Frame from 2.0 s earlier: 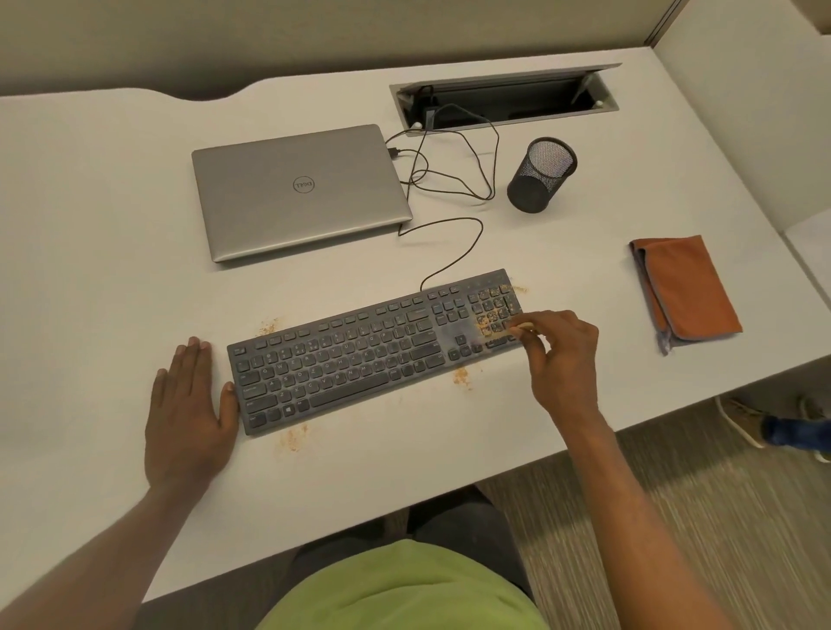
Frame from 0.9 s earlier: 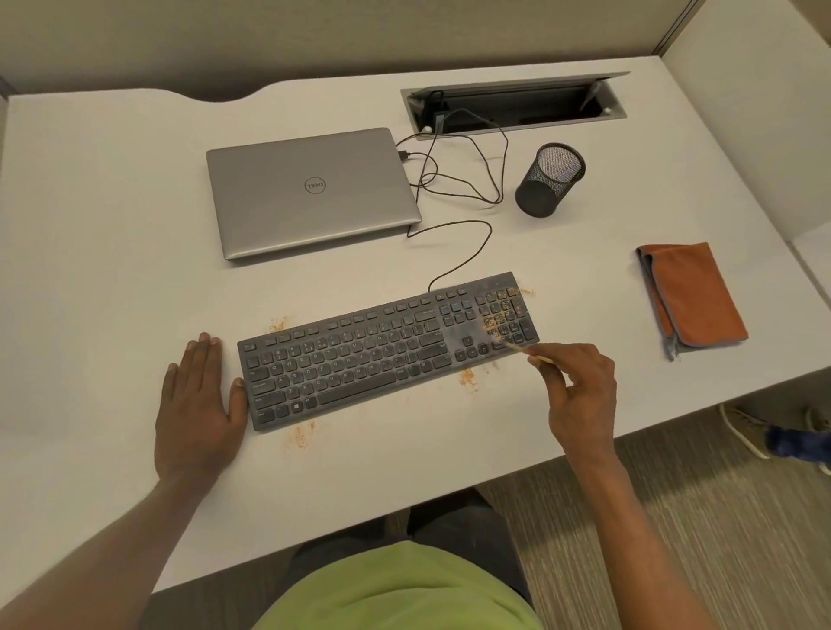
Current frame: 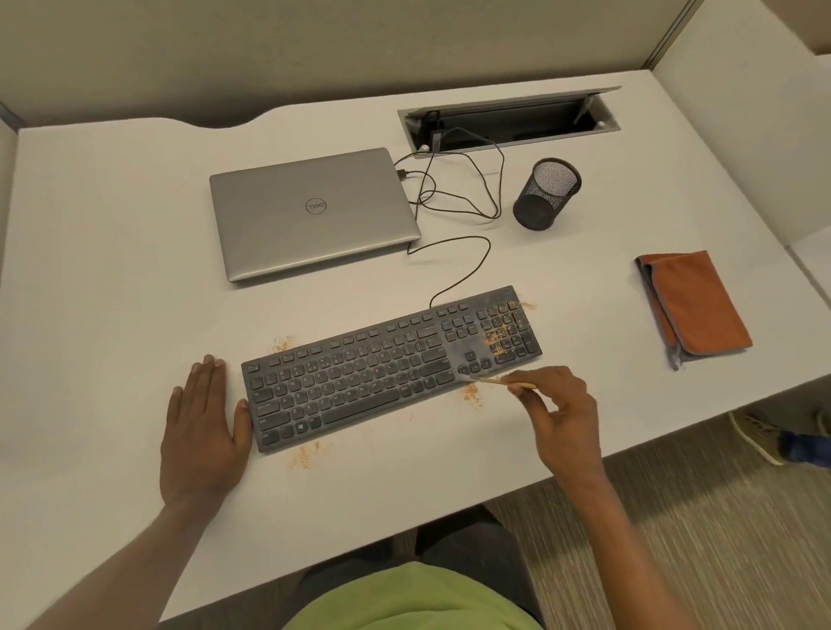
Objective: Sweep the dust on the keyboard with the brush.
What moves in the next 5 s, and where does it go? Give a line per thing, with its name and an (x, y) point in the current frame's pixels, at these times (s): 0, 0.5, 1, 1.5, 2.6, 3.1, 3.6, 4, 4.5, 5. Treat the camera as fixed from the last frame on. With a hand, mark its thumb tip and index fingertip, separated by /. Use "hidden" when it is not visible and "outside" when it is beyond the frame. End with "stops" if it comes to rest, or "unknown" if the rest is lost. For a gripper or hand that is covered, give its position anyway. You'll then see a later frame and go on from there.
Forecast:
small wooden-handled brush: (496, 382) (498, 382) (503, 356) (505, 367) (510, 318) (509, 319) (507, 339) (507, 346) (499, 336) (514, 341)
right hand: (518, 383)/(509, 375) (512, 384)/(504, 374) (515, 365)/(515, 348) (521, 369)/(516, 362) (523, 319)/(522, 313) (520, 319)/(518, 313) (516, 333)/(515, 328) (517, 343)/(513, 336) (519, 341)/(508, 331) (530, 347)/(521, 334)

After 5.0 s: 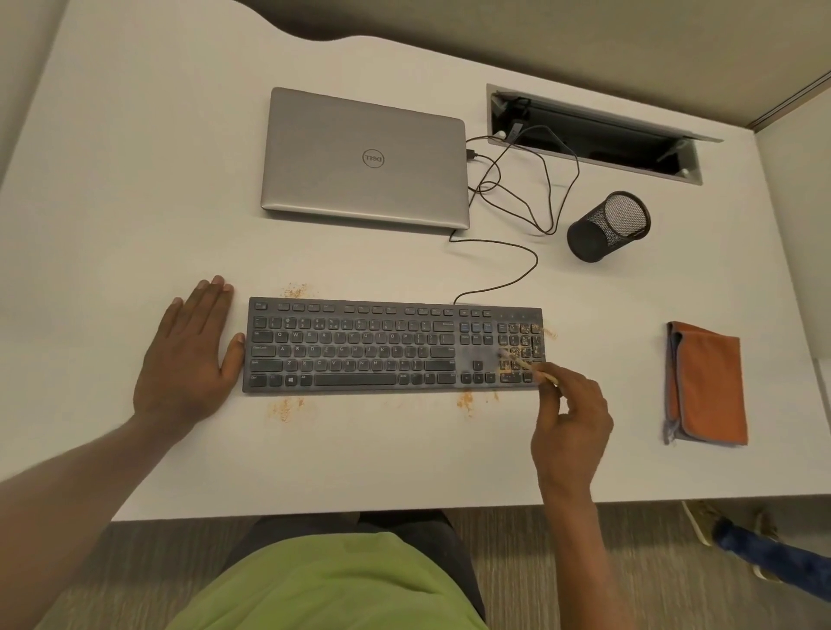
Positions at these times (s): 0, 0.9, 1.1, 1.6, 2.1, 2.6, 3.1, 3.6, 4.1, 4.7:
small wooden-handled brush: (530, 370) (520, 369) (492, 373) (504, 356) (508, 367) (527, 361) (528, 381) (527, 338) (529, 363) (523, 404)
right hand: (543, 381)/(540, 366) (534, 373)/(525, 362) (509, 373)/(499, 366) (516, 357)/(508, 352) (521, 368)/(512, 359) (536, 362)/(532, 358) (535, 381)/(533, 380) (540, 339)/(533, 338) (543, 363)/(537, 362) (535, 410)/(533, 403)

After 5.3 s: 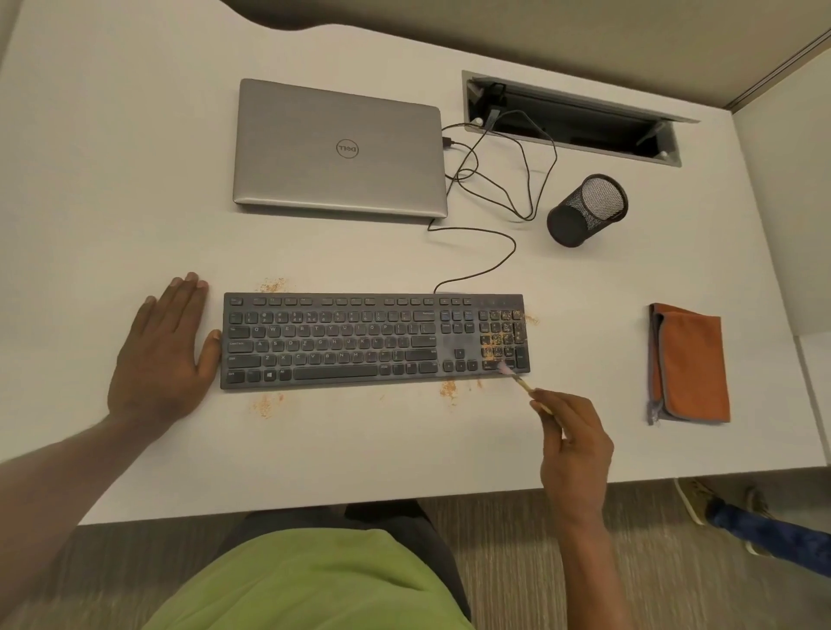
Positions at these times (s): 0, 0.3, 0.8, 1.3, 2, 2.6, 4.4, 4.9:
small wooden-handled brush: (525, 386) (523, 363) (521, 296) (517, 307) (549, 300) (565, 308) (556, 313) (556, 314)
right hand: (539, 411)/(535, 392) (539, 376)/(533, 364) (536, 297)/(528, 294) (531, 306)/(524, 306) (567, 298)/(559, 296) (593, 305)/(581, 301) (581, 313)/(571, 313) (580, 316)/(572, 317)

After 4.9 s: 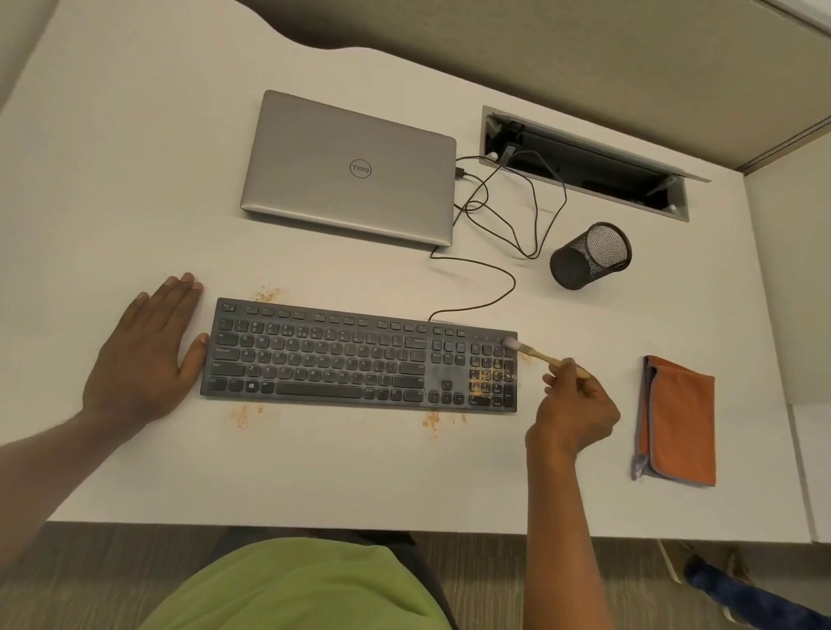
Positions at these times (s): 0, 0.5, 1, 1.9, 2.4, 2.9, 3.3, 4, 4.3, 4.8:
small wooden-handled brush: (548, 359) (547, 378) (539, 373) (532, 389) (527, 398) (528, 400) (518, 413) (519, 404) (536, 420) (555, 414)
right hand: (572, 364)/(563, 364) (574, 383)/(565, 381) (565, 379)/(555, 377) unknown

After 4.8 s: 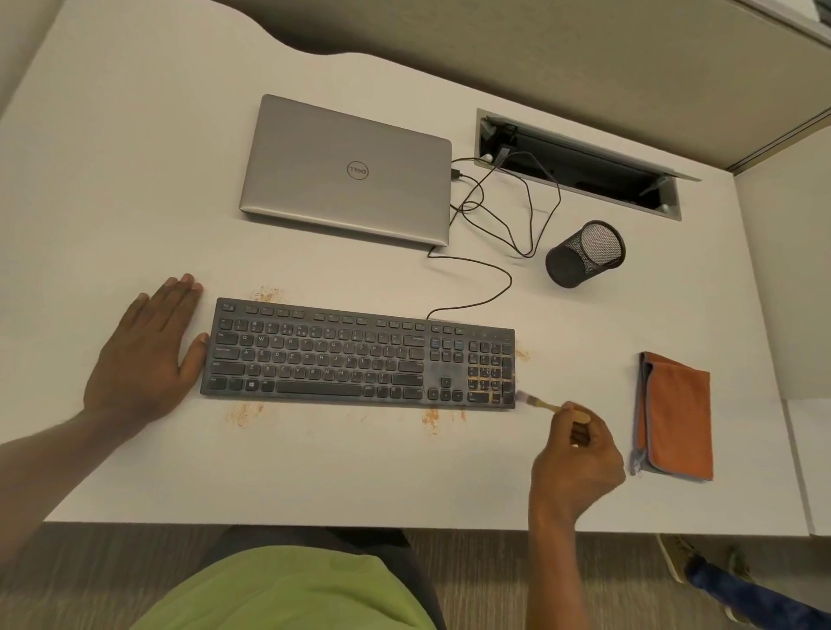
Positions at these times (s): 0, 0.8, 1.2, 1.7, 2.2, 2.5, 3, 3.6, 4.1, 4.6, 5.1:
small wooden-handled brush: (553, 408) (514, 347) (532, 350) (539, 358) (544, 365) (529, 362) (533, 351) (529, 360) (526, 363) (527, 363) (532, 367)
right hand: (572, 407)/(567, 403) (535, 351)/(528, 346) (547, 358)/(542, 352) (552, 366)/(546, 357) (559, 370)/(552, 363) (546, 365)/(540, 359) (547, 351)/(545, 346) (545, 361)/(540, 356) (540, 362)/(536, 356) (544, 360)/(537, 356) (548, 361)/(542, 358)

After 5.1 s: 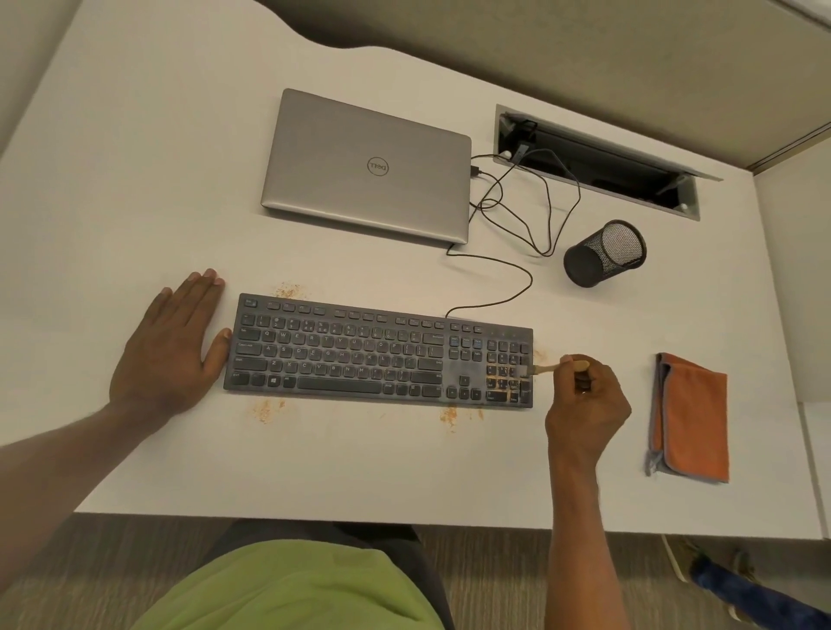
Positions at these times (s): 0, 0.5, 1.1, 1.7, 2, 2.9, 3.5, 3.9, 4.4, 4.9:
small wooden-handled brush: (553, 368) (539, 362) (543, 354) (540, 348) (542, 364) (542, 370) (545, 364) (539, 374) (528, 371) (526, 380)
right hand: (570, 361)/(563, 359) (557, 358)/(549, 356) (561, 354)/(550, 350) (558, 350)/(549, 348) (556, 359)/(548, 359) (555, 364)/(547, 365) (561, 365)/(553, 363) (554, 370)/(547, 368) (541, 368)/(533, 366) (540, 379)/(532, 378)

